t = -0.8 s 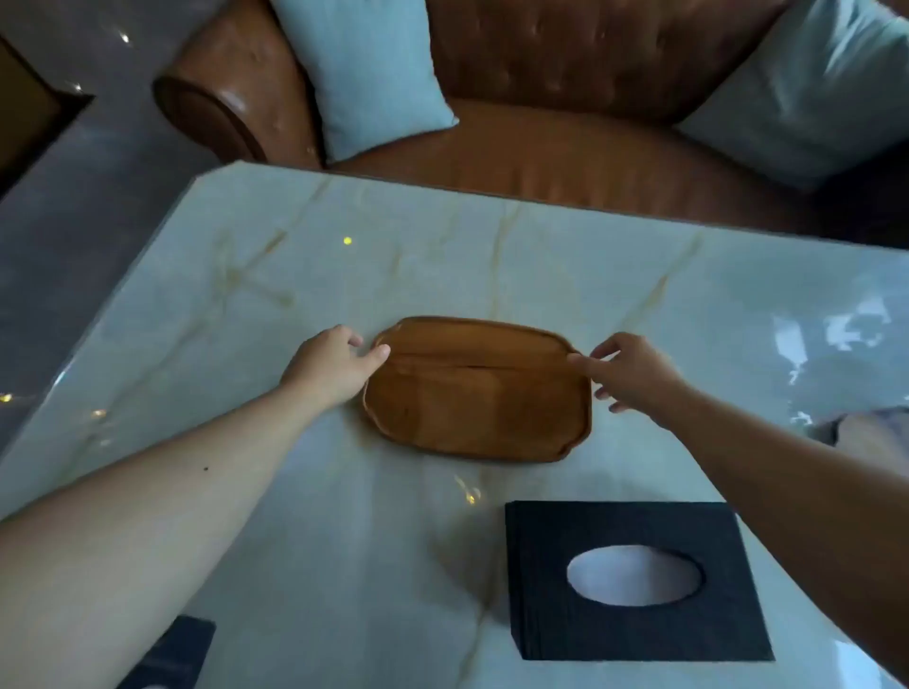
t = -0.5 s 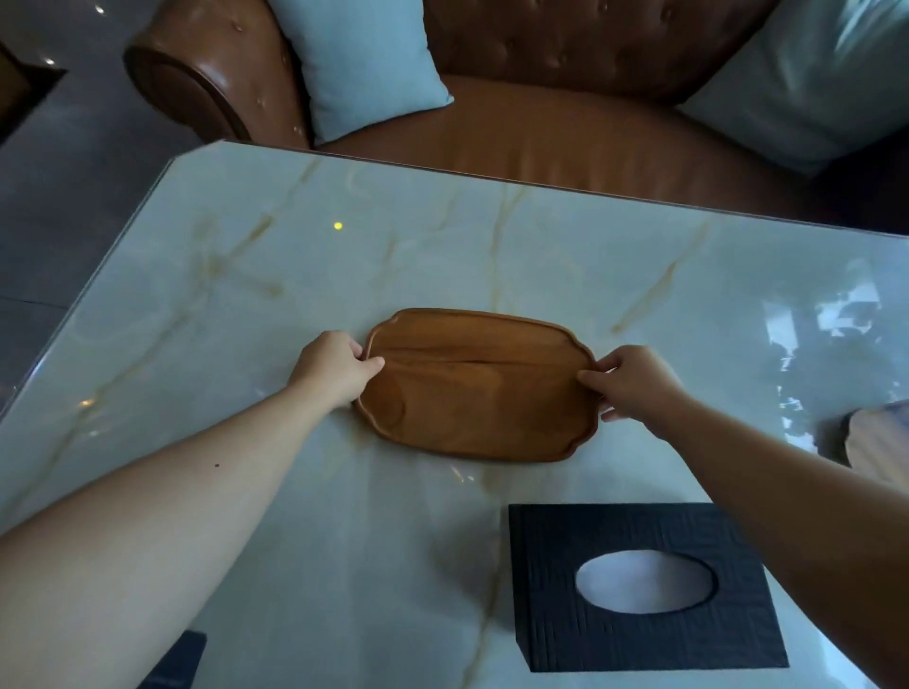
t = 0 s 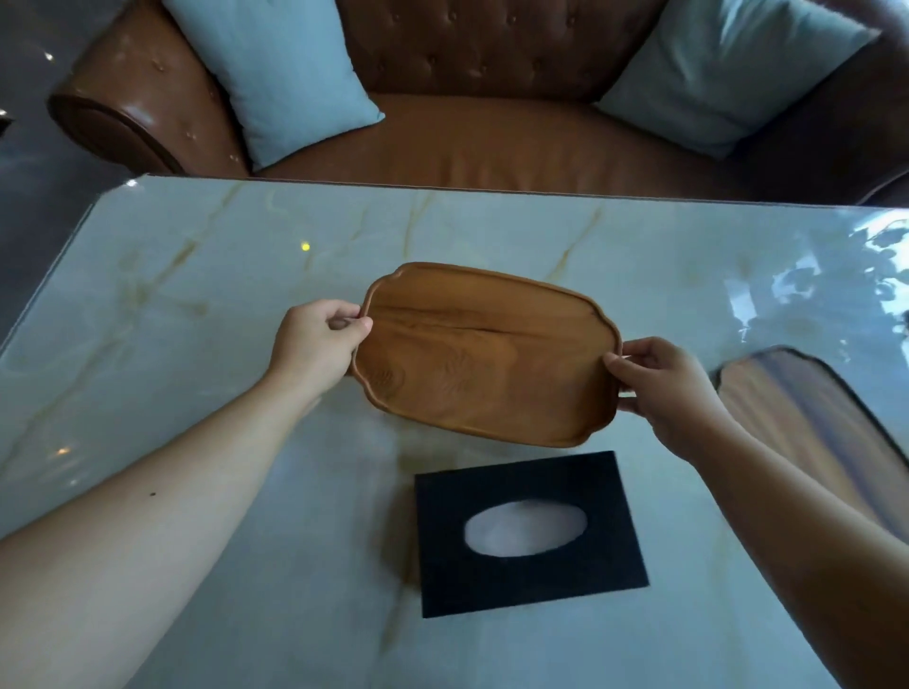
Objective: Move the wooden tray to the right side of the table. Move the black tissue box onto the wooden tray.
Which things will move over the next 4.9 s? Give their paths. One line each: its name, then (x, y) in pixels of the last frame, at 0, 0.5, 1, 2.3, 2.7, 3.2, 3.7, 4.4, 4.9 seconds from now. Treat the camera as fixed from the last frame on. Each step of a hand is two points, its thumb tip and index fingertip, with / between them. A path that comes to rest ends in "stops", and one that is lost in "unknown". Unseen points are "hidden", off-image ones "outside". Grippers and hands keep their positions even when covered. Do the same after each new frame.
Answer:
scalloped wooden tray with dark grain streak: (486, 355) (740, 383) (838, 461) (838, 472) (828, 472) outside outside outside outside
left hand: (370, 323)/(366, 316) (628, 299)/(608, 285) (756, 347)/(738, 339) (756, 361)/(754, 351) (759, 364)/(742, 366) (803, 430)/(783, 417) outside outside outside
right hand: (604, 357)/(611, 355) (881, 422)/(882, 440) outside outside outside outside outside outside outside

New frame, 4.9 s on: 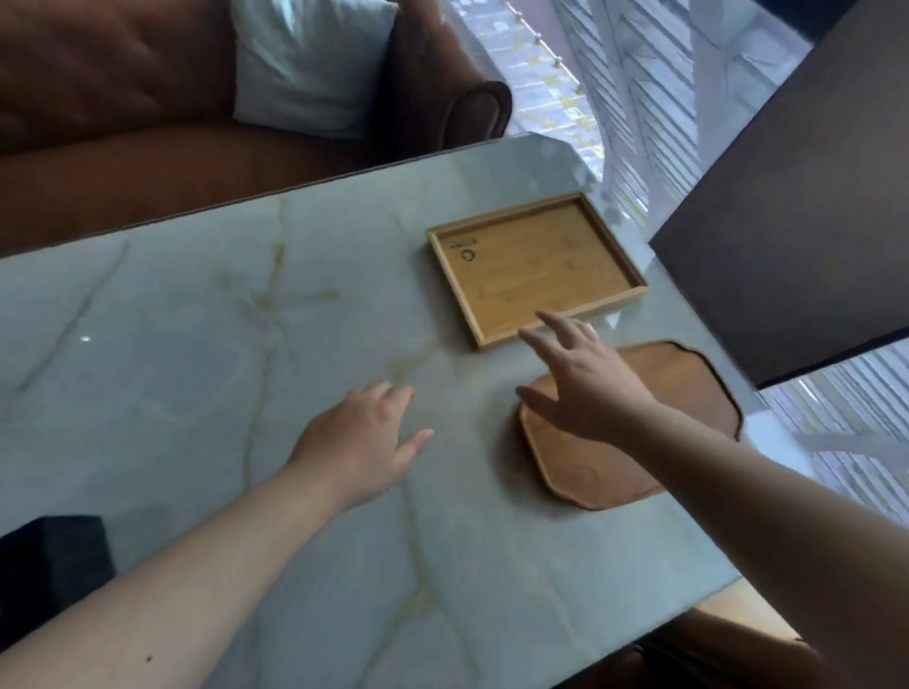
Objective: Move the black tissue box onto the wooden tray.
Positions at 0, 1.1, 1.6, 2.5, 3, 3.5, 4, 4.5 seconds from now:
black tissue box: (43, 575) (43, 575) (41, 614) (247, 479) (412, 353) (513, 263) (541, 259) (536, 266)
left hand: (432, 428)/(411, 399) outside outside (145, 604)/(114, 472) (384, 413)/(352, 299) (502, 306)/(475, 209) (537, 299)/(507, 214) (533, 309)/(503, 222)
right hand: (517, 394)/(522, 328) outside outside (278, 542)/(246, 421) (467, 394)/(428, 290) (569, 296)/(524, 202) (598, 281)/(544, 199) (579, 299)/(538, 208)

